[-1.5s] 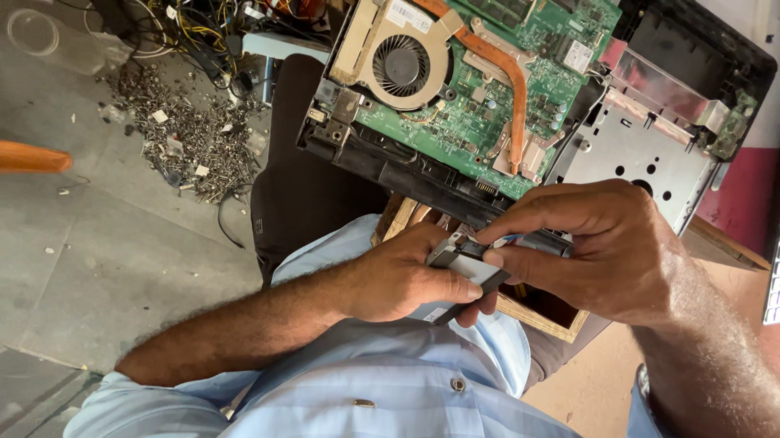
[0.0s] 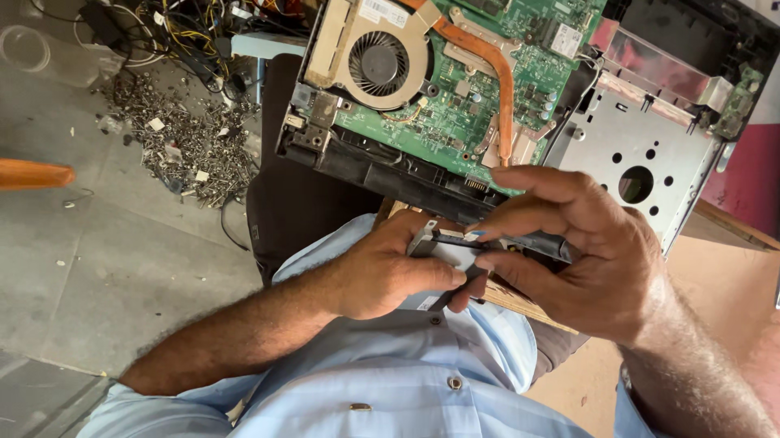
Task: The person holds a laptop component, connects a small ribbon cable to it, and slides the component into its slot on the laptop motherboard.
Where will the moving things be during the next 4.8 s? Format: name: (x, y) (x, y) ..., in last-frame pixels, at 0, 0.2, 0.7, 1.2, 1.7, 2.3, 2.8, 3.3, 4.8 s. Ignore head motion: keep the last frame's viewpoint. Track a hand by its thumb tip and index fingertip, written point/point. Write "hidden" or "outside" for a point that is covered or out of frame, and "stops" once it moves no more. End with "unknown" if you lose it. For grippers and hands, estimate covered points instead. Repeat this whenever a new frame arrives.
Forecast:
laptop hard drive in metal caddy with ribbon cable: (446, 265) (448, 264) (473, 221) (584, 205) (592, 191) (691, 39) (674, 55) (673, 55) (668, 63)
left hand: (457, 277)/(480, 268) (458, 273)/(480, 265) (479, 220)/(503, 153) (543, 231)/(562, 197) (531, 236)/(546, 187) (368, 283)/(376, 262) (336, 260)/(351, 239) (340, 254)/(355, 236) (332, 260)/(339, 245)
right hand: (491, 261)/(505, 177) (490, 259)/(509, 169) (469, 313)/(585, 187) (571, 259)/(658, 165) (584, 240)/(670, 149) (694, 109)/outside (674, 125)/(739, 16) (671, 128)/(728, 25) (668, 134)/(710, 48)

